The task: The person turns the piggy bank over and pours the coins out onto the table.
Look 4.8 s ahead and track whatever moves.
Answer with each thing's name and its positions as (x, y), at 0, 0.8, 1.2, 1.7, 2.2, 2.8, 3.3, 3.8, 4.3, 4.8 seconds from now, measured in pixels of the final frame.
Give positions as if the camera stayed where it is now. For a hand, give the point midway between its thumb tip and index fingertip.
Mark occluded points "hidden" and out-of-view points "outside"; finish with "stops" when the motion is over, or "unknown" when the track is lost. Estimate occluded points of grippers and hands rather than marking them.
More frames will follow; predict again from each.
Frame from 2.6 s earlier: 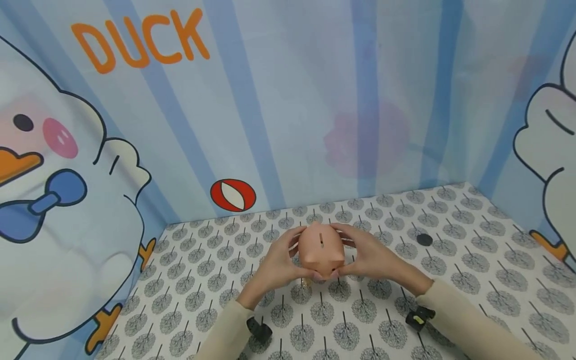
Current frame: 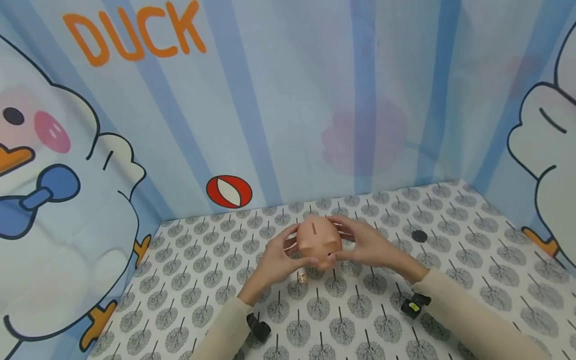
pink piggy bank: (319, 243) (320, 246) (319, 247) (322, 247) (323, 250) (320, 255) (317, 244) (317, 247) (318, 245) (317, 241)
left hand: (307, 235) (312, 243) (309, 242) (311, 231) (313, 236) (310, 248) (309, 239) (307, 236) (306, 232) (306, 231)
right hand: (324, 232) (325, 239) (324, 240) (326, 227) (326, 230) (324, 245) (325, 238) (323, 235) (321, 224) (322, 225)

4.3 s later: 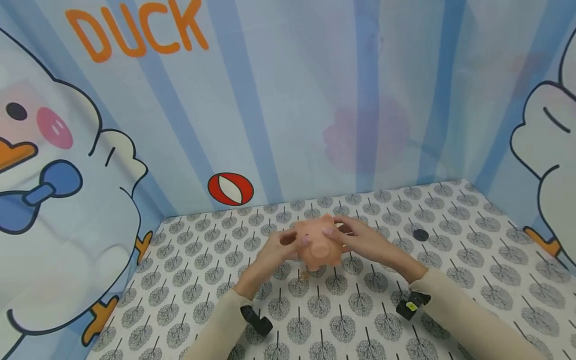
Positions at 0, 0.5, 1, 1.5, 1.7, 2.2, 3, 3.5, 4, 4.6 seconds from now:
pink piggy bank: (320, 243) (318, 240) (321, 248) (319, 247) (319, 247) (317, 246) (315, 249) (320, 244) (326, 243) (338, 231)
left hand: (307, 230) (307, 229) (313, 242) (311, 239) (310, 240) (307, 239) (307, 239) (311, 236) (316, 235) (326, 223)
right hand: (323, 223) (323, 223) (325, 241) (324, 239) (324, 240) (321, 240) (320, 241) (326, 234) (332, 233) (340, 223)

